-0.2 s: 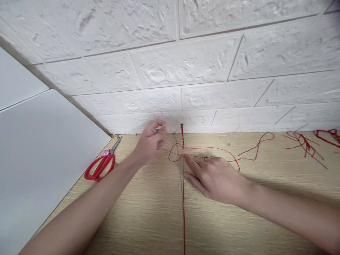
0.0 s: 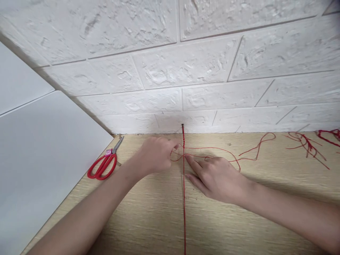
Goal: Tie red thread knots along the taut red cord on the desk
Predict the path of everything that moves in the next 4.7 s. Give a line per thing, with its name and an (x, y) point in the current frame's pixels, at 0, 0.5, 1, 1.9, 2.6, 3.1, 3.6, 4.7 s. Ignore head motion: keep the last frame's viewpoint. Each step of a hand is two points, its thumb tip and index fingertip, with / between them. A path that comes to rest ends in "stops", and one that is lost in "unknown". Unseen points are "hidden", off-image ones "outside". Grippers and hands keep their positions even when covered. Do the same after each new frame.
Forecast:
left hand: (171, 152)/(176, 149) (159, 117)/(162, 131) (159, 128)/(158, 137) (109, 107)/(119, 119) unknown
right hand: (188, 176)/(186, 157) (188, 176)/(185, 156) (188, 176)/(185, 156) (189, 176)/(187, 156) (189, 177)/(186, 155) (197, 163)/(197, 159) (202, 160)/(202, 164) (201, 144)/(204, 148)

